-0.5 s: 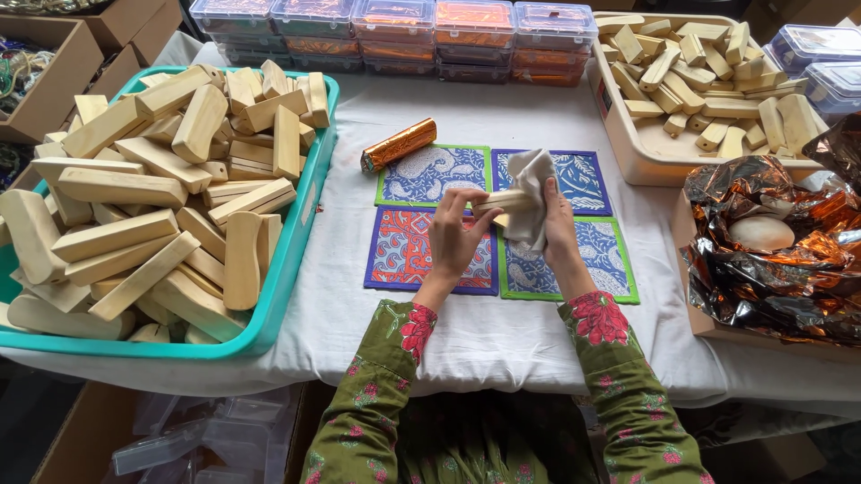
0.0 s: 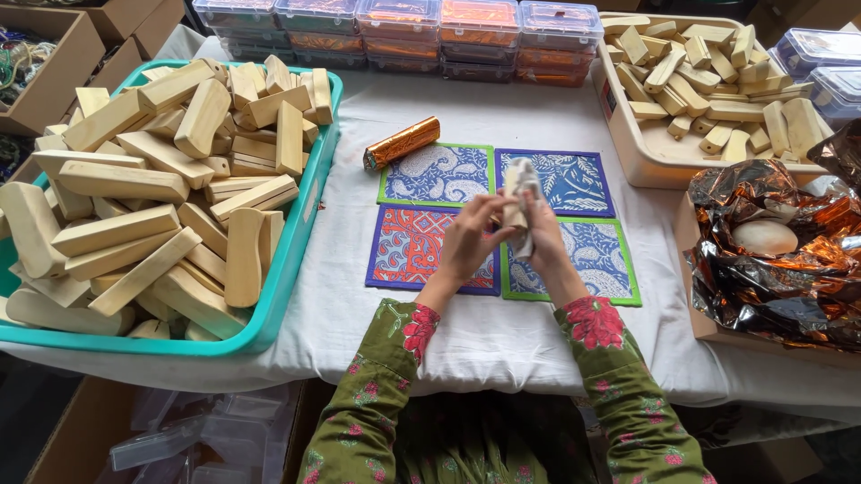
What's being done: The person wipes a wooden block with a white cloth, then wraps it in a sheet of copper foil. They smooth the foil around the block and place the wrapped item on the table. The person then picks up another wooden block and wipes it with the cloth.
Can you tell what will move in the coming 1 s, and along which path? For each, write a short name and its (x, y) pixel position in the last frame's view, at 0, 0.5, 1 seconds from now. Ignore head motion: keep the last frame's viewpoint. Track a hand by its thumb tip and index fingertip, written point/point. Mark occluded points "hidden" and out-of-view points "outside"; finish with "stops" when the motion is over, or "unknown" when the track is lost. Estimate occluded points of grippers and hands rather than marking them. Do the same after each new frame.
white cloth: (523, 188) (511, 202) (633, 176)
wooden block: (511, 215) (480, 204) (442, 196)
wooden block: (518, 219) (491, 209) (497, 215)
left hand: (517, 234)/(515, 208) (496, 211)/(472, 176) (435, 180)/(444, 183)
right hand: (533, 189)/(516, 183) (511, 201)/(505, 197) (607, 197)/(631, 184)

